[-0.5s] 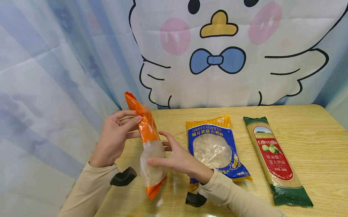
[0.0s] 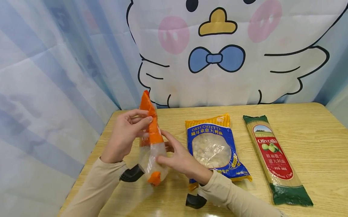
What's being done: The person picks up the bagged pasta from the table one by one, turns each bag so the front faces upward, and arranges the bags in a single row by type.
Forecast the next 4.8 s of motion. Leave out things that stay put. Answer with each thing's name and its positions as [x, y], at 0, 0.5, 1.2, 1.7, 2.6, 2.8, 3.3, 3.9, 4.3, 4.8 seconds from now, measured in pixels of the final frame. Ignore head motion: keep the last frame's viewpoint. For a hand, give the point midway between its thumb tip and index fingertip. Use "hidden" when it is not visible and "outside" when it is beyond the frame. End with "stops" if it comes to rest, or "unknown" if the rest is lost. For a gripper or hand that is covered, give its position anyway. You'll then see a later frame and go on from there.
orange and clear pasta bag: [152, 143] [154, 144] [157, 141] [155, 142] [143, 136] [142, 136] [143, 139] [146, 142] [146, 145] [147, 146]
left hand: [153, 116] [159, 119] [134, 131] [141, 134] [125, 125] [123, 122] [121, 121] [124, 123] [126, 125] [127, 126]
right hand: [158, 142] [162, 143] [168, 139] [167, 140] [172, 140] [169, 145] [169, 147] [170, 149] [169, 152] [168, 155]

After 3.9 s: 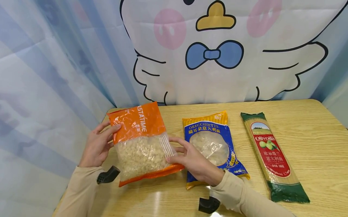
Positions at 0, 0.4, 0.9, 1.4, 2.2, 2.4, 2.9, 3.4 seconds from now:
orange and clear pasta bag: [142, 142] [142, 145] [143, 146] [144, 149] [144, 152] stops
left hand: [119, 122] [121, 124] [123, 125] [125, 127] [127, 130] [127, 130] [124, 132] [123, 128]
right hand: [167, 148] [166, 151] [166, 155] [165, 157] [164, 160] [165, 161] [167, 160] [170, 153]

